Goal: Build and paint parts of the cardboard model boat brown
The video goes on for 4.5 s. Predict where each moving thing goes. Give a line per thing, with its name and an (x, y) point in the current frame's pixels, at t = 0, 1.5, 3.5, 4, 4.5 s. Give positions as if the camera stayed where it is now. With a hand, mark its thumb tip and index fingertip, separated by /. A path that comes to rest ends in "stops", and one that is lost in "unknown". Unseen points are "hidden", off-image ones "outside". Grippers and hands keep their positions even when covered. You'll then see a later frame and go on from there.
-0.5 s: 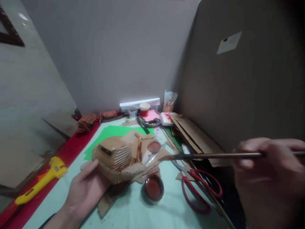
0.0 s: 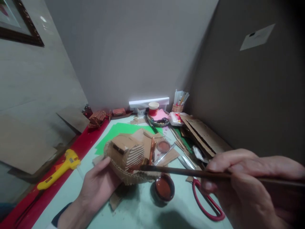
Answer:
long brown paintbrush: (210, 175) (202, 182) hidden hidden (201, 189)
right hand: (231, 168)/(244, 172) (214, 183)/(223, 181) unknown

